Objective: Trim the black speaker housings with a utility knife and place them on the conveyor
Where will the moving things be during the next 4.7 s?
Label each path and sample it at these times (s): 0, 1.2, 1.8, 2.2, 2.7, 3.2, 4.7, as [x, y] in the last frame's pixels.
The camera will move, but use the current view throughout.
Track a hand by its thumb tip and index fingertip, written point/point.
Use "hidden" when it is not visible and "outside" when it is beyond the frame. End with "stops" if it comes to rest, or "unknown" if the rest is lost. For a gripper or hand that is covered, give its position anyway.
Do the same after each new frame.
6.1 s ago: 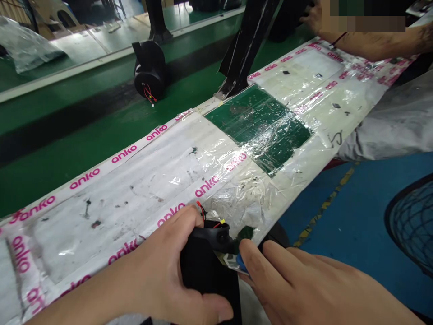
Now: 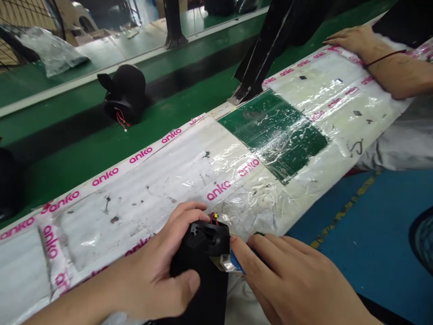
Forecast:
blue utility knife: [235, 262] [242, 264] [240, 261] [240, 262] [246, 258] hidden [253, 255]
black speaker housing: [202, 271] [209, 284] [210, 281] [210, 277] [221, 287] [221, 290] [228, 286]
left hand: [206, 282]/[215, 222] [218, 286]/[223, 225] [219, 289]/[222, 230] [218, 288]/[223, 235] [225, 277]/[233, 237] [220, 298]/[225, 221] [235, 292]/[235, 228]
right hand: [261, 261]/[229, 242] [269, 279]/[241, 260] [272, 283]/[244, 268] [279, 286]/[245, 264] [285, 287]/[258, 279] unknown

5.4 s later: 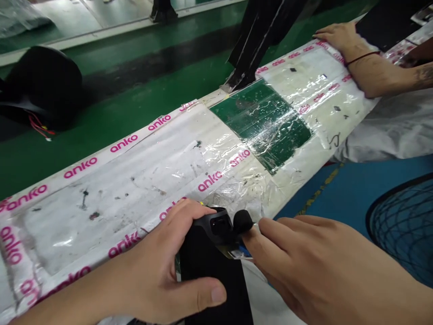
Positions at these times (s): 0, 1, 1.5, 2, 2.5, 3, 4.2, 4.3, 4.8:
blue utility knife: [244, 250] [242, 248] [243, 244] [274, 267] [290, 244] [235, 252] hidden hidden [232, 253]
black speaker housing: [213, 269] [213, 257] [219, 268] [227, 280] [242, 282] [183, 285] [181, 278] [182, 278] [182, 274]
left hand: [224, 293]/[224, 220] [221, 298]/[219, 222] [224, 292]/[227, 224] [220, 280]/[207, 211] [223, 289]/[209, 234] [176, 309]/[187, 245] [181, 309]/[188, 241] [182, 304]/[190, 244] [174, 310]/[189, 241]
right hand: [282, 260]/[252, 254] [282, 258]/[247, 246] [269, 247]/[247, 241] [244, 306]/[246, 251] [268, 248]/[261, 232] [249, 250]/[222, 236] unknown

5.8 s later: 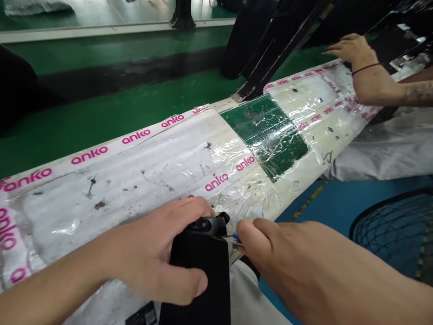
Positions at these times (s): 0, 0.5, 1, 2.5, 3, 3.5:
blue utility knife: [237, 240] [256, 251] [278, 262] [241, 250] [239, 244] [237, 238]
black speaker housing: [200, 269] [203, 278] [213, 264] [199, 263] stops
left hand: [204, 286]/[205, 243] [232, 313]/[217, 259] [245, 294]/[206, 190] [229, 273]/[207, 240] [226, 273]/[209, 241] [230, 271]/[211, 239]
right hand: [270, 258]/[242, 250] [289, 273]/[275, 282] [249, 299]/[251, 256] [243, 252]/[230, 233] unknown

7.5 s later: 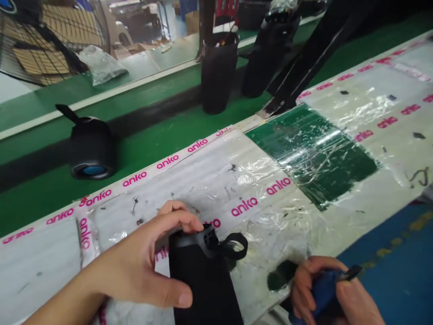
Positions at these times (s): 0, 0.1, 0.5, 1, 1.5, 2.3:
black speaker housing: [203, 280] [210, 282] [226, 296] [224, 296] [214, 300] [214, 303]
left hand: [196, 304]/[204, 231] [186, 305]/[202, 232] [175, 273]/[199, 250] [218, 311]/[214, 246] [177, 297]/[202, 236] [178, 303]/[192, 239]

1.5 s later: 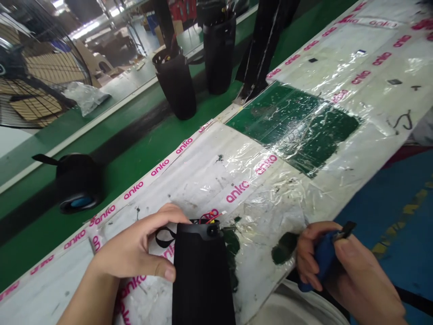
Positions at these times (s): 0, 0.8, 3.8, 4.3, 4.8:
black speaker housing: [202, 274] [204, 278] [68, 180] stops
black speaker housing: [176, 84] [176, 84] [151, 105] [217, 266] [237, 266]
left hand: [178, 284]/[196, 227] [181, 288]/[186, 230] [151, 91]/[143, 82] [242, 271]/[201, 232] [264, 278]/[228, 230]

